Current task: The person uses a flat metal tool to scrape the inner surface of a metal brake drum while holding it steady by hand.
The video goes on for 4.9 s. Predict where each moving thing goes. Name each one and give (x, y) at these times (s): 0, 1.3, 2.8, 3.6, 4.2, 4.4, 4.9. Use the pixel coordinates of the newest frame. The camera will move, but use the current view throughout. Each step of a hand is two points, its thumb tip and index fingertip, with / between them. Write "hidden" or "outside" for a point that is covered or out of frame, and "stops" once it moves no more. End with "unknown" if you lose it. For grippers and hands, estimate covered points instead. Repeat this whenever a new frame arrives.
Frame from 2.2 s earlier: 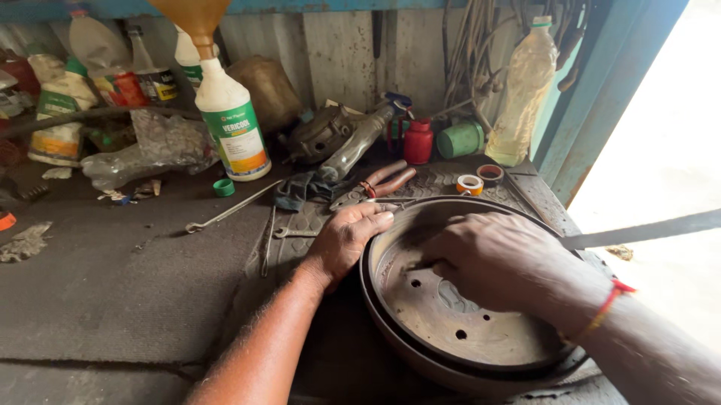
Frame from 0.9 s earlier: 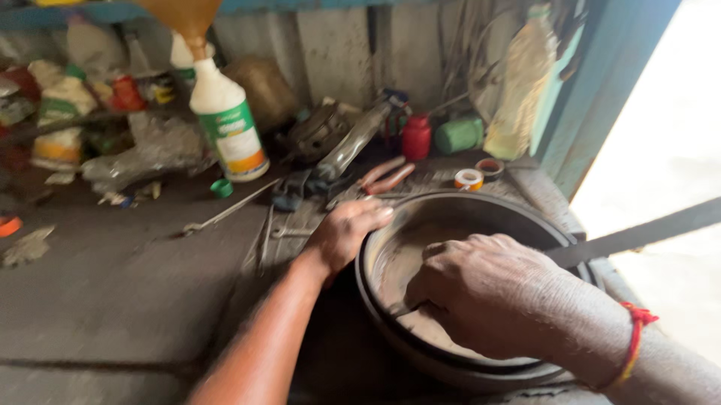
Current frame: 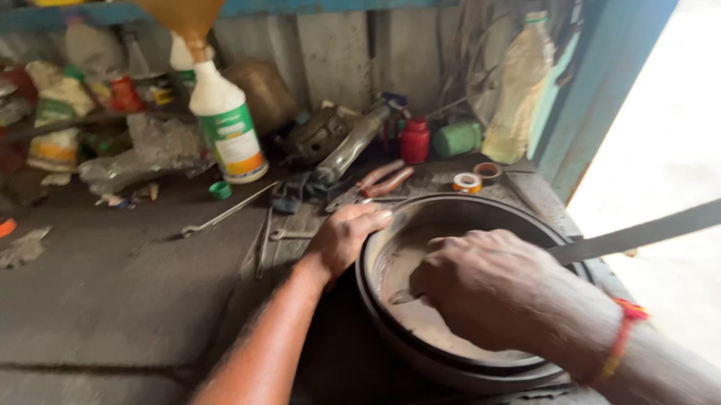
long flat metal scraper: (572, 252) (561, 243) (634, 230) (631, 230) (593, 224) stops
left hand: (382, 217)/(394, 230) (386, 214)/(391, 218) (388, 216)/(396, 231) (392, 222)/(395, 215) (388, 214)/(391, 227) (387, 212)/(395, 229) (391, 218)/(401, 232)
right hand: (438, 290)/(434, 294) (435, 277)/(421, 274) (481, 272)/(466, 264) (480, 269)/(475, 268) (453, 258)/(453, 252) (439, 266)/(431, 248) (446, 261)/(425, 252)

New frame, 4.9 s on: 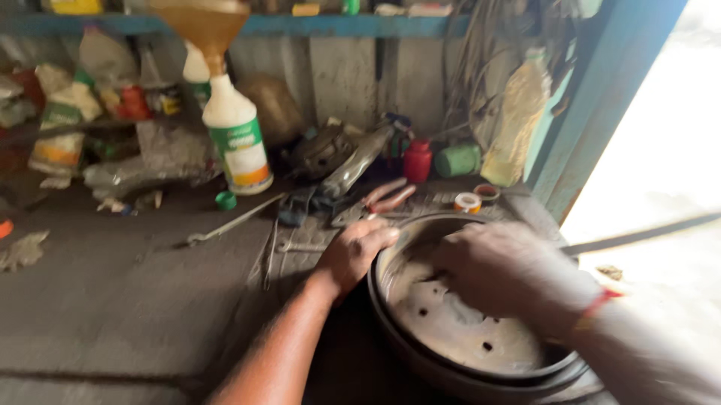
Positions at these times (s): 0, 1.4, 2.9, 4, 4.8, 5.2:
long flat metal scraper: (581, 249) (580, 271) (577, 282) (586, 285) (579, 294) (575, 303)
left hand: (390, 232)/(398, 246) (387, 233)/(391, 246) (382, 225)/(396, 233) (407, 231)/(411, 192) (414, 222)/(420, 188) (410, 217)/(418, 189)
right hand: (445, 276)/(423, 266) (441, 305)/(434, 302) (439, 289)/(419, 272) (451, 304)/(446, 298) (441, 310)/(425, 311) (426, 306)/(426, 308)

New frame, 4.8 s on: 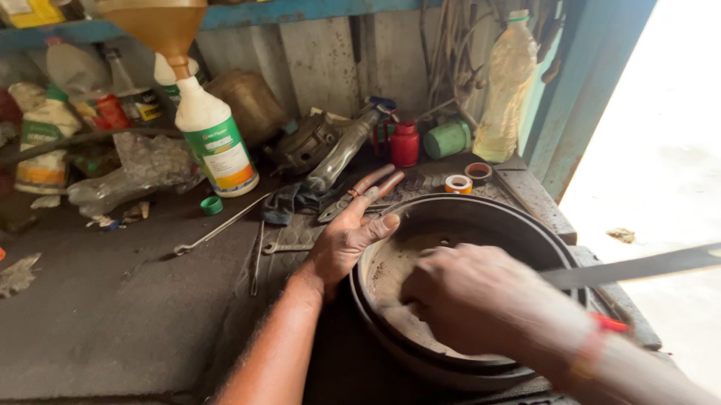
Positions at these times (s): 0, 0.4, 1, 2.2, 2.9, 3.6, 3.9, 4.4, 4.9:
long flat metal scraper: (569, 278) (565, 288) (566, 294) (570, 270) (567, 279) (524, 222) (530, 204) (519, 210) (581, 234)
left hand: (393, 219)/(400, 181) (388, 214)/(399, 182) (385, 215)/(396, 183) (373, 203)/(391, 184) (373, 206)/(393, 186) (372, 203)/(394, 185) stops
right hand: (428, 306)/(414, 308) (413, 304)/(414, 305) (417, 314)/(414, 308) (426, 249)/(415, 245) (411, 282)/(400, 271) (415, 279)/(393, 277) (435, 257)/(412, 273) (438, 274)/(399, 270) (454, 294)/(438, 290)

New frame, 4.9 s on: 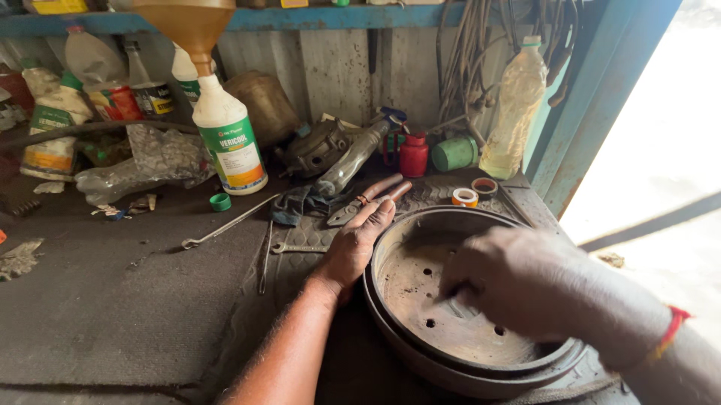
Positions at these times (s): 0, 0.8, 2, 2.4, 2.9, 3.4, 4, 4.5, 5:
long flat metal scraper: (595, 245) (581, 270) (571, 261) (568, 260) (567, 263) (602, 258) (622, 253) (619, 258) (613, 255)
right hand: (465, 296)/(448, 292) (448, 301)/(451, 303) (435, 299)/(421, 290) (437, 302)/(432, 305) (434, 295)/(425, 290) (457, 293)/(424, 263) (484, 286)/(470, 280) (478, 290)/(451, 282) (454, 286)/(427, 259)

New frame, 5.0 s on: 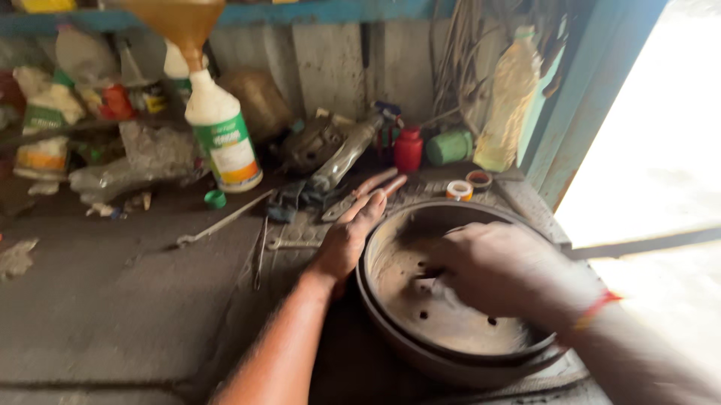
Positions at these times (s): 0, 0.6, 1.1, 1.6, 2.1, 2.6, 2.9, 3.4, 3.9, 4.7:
long flat metal scraper: (599, 246) (580, 251) (574, 258) (582, 256) (553, 260) (546, 263) (557, 258) (546, 257) (542, 267) (627, 268)
left hand: (378, 194)/(403, 182) (368, 192)/(390, 176) (374, 193)/(397, 178) (376, 191)/(400, 183) (380, 193)/(401, 176) (371, 187)/(396, 175) (372, 191)/(398, 181) (373, 193)/(401, 182) (378, 193)/(402, 183) (349, 187)/(374, 194)
right hand: (446, 280)/(419, 254) (455, 292)/(440, 290) (454, 279)/(438, 276) (450, 299)/(439, 304) (423, 285)/(412, 281) (425, 295)/(412, 285) (424, 289)/(416, 286) (420, 277)/(406, 268) (413, 281)/(403, 273) (478, 273)/(456, 264)

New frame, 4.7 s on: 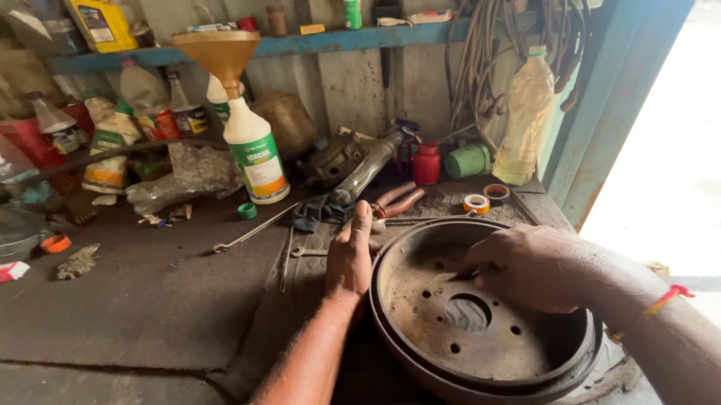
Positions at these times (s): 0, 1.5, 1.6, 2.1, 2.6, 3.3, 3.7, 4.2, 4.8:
long flat metal scraper: (636, 280) (593, 276) (599, 285) (572, 286) (577, 292) (569, 289) (576, 287) (580, 280) (627, 277)
left hand: (359, 199)/(385, 206) (371, 199)/(403, 187) (370, 200)/(400, 189) (371, 199)/(403, 186) (374, 195)/(403, 185) (373, 200)/(405, 188) (372, 198)/(405, 187) (369, 196)/(402, 185) (376, 200)/(400, 193)
right hand: (485, 284)/(464, 275) (455, 287)/(453, 290) (465, 307)/(472, 316) (433, 293)/(445, 292) (448, 322)/(447, 329) (443, 307)/(435, 309) (447, 290)/(453, 304) (435, 321)/(434, 299) (479, 312)/(468, 323)

